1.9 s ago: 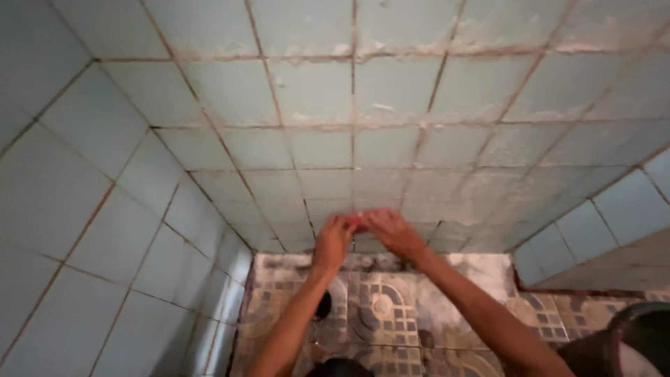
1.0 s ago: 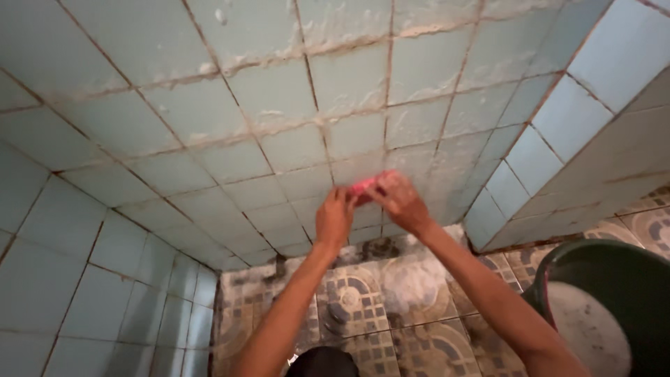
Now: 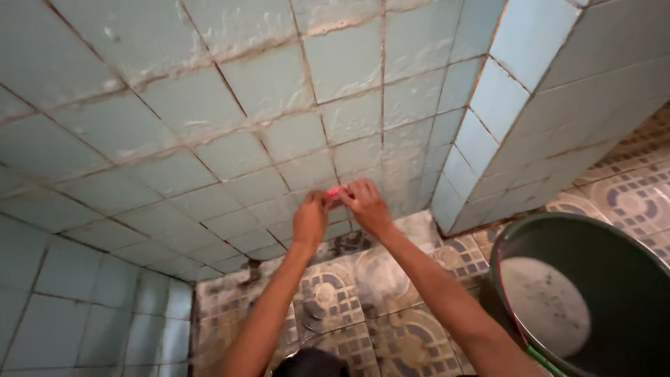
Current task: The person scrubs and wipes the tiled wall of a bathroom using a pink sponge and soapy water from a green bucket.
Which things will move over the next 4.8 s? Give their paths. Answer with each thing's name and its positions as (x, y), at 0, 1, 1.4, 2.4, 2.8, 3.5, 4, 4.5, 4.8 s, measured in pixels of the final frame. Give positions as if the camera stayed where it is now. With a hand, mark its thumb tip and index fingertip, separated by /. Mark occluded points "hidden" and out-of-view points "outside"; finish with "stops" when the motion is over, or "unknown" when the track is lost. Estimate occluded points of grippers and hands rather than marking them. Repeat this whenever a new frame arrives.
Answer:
pink scrubbing sponge: (339, 194) (566, 294) (565, 285) (548, 273) (560, 222) (455, 106) (449, 149) (465, 125) (451, 151)
left hand: (328, 203)/(325, 199) (527, 277)/(526, 265) (534, 269)/(526, 263) (532, 266)/(524, 263) (523, 252)/(518, 245) (446, 107)/(448, 90) (450, 146)/(446, 139) (463, 121)/(461, 111) (451, 153)/(453, 140)
right hand: (348, 202)/(342, 191) (566, 312)/(582, 304) (546, 276)/(570, 290) (544, 277)/(549, 275) (549, 243)/(573, 239) (445, 112)/(463, 104) (451, 156)/(457, 153) (458, 146)/(479, 120) (425, 196)/(452, 164)

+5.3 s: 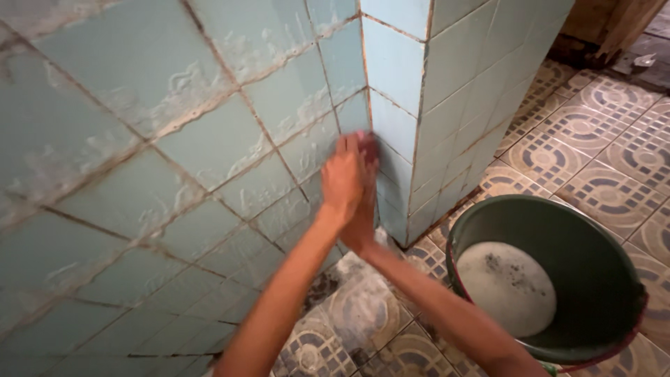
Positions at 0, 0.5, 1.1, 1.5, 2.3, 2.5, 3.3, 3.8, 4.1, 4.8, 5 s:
pink scrubbing sponge: (366, 152) (365, 196) (359, 171) (366, 187) (356, 201) (346, 175) (374, 220) (366, 213) (366, 135) (372, 219) (370, 223)
left hand: (366, 155)/(357, 138) (366, 196)/(362, 188) (359, 168)/(358, 158) (370, 193)/(361, 172) (360, 204)/(353, 189) (353, 182)/(342, 164) (373, 233)/(368, 212) (365, 214)/(362, 203) (368, 144)/(363, 128) (373, 220)/(370, 214) (368, 217)/(366, 217)

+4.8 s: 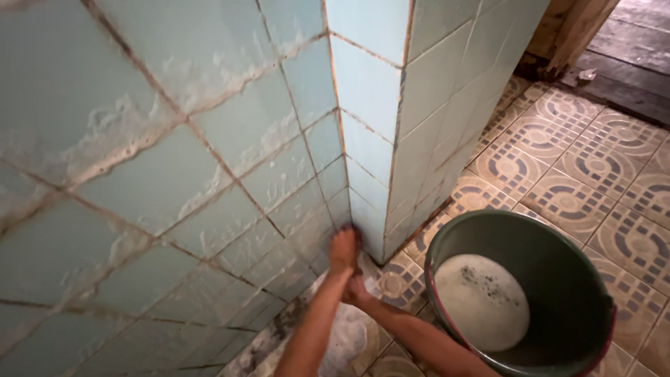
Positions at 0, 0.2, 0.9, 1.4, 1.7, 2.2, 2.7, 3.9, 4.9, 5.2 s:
pink scrubbing sponge: (353, 239) (351, 242) (323, 187) (349, 239) (347, 234) (342, 169) (353, 245) (346, 246) (301, 231) (269, 255)
left hand: (354, 240)/(350, 234) (348, 237)/(346, 236) (327, 192)/(319, 181) (347, 239)/(344, 234) (344, 236)/(342, 226) (345, 176)/(334, 161) (350, 240)/(348, 238) (344, 243)/(342, 239) (272, 261)/(259, 246) (258, 268)/(250, 257)

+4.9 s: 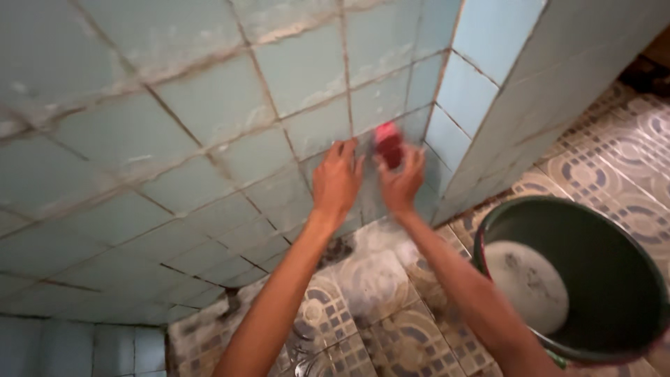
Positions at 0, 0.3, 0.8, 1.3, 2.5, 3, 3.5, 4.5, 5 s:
pink scrubbing sponge: (388, 145) (360, 153) (348, 163) (330, 186) (334, 162) (357, 196) (368, 132) (334, 217) (324, 189)
left hand: (362, 158)/(355, 141) (350, 160)/(347, 147) (348, 141)/(343, 130) (309, 205)/(307, 200) (317, 181)/(313, 171) (339, 209)/(342, 200) (364, 146)/(368, 120) (293, 237)/(291, 234) (303, 229)/(302, 226)
right hand: (376, 157)/(394, 145) (360, 167)/(369, 147) (346, 187)/(341, 171) (339, 196)/(325, 188) (333, 172)/(324, 166) (359, 208)/(350, 198) (369, 146)/(379, 124) (344, 229)/(333, 224) (333, 199)/(328, 191)

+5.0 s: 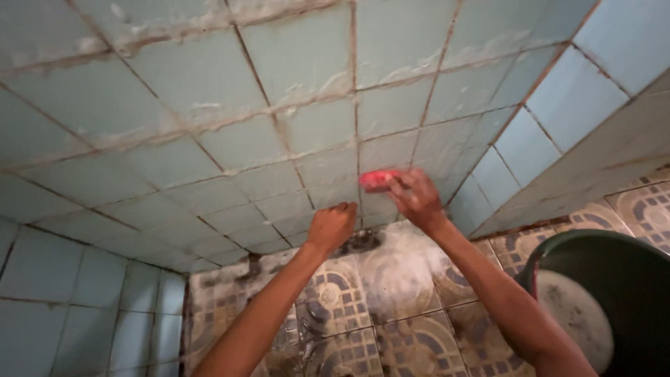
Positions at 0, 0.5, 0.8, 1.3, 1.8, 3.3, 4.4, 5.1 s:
pink scrubbing sponge: (384, 180) (378, 221) (370, 204) (380, 204) (348, 218) (348, 213) (517, 156) (490, 189)
left hand: (350, 216)/(349, 213) (332, 224)/(333, 221) (345, 217)/(347, 211) (368, 214)/(364, 206) (331, 233)/(334, 222) (331, 227)/(329, 218) (519, 143)/(523, 134) (488, 184)/(490, 179)
right hand: (391, 193)/(388, 184) (382, 231)/(373, 227) (385, 213)/(378, 205) (392, 214)/(386, 204) (356, 229)/(350, 224) (357, 231)/(346, 220) (499, 167)/(513, 152) (483, 199)/(492, 186)

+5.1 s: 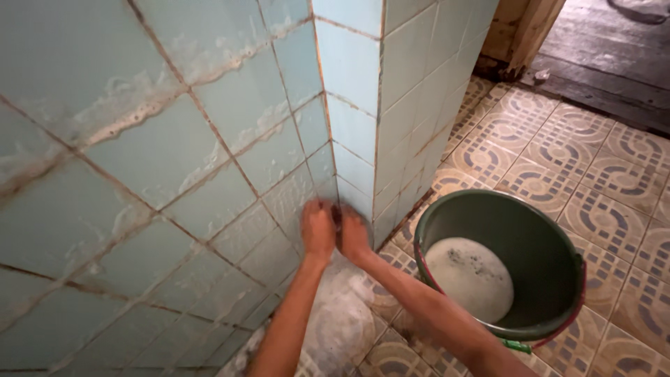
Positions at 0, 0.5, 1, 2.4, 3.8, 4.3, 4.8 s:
pink scrubbing sponge: (336, 215) (325, 197) (317, 177) (306, 232) (276, 230) (255, 200) (252, 282)
left hand: (330, 214)/(329, 209) (321, 198)/(319, 186) (314, 193)/(313, 169) (301, 226)/(296, 226) (268, 226)/(268, 221) (241, 220)/(227, 213) (239, 301)/(234, 302)
right hand: (338, 224)/(338, 210) (329, 207)/(328, 187) (321, 189)/(324, 178) (307, 236)/(312, 224) (274, 243)/(280, 221) (266, 219)/(261, 193) (262, 291)/(247, 287)

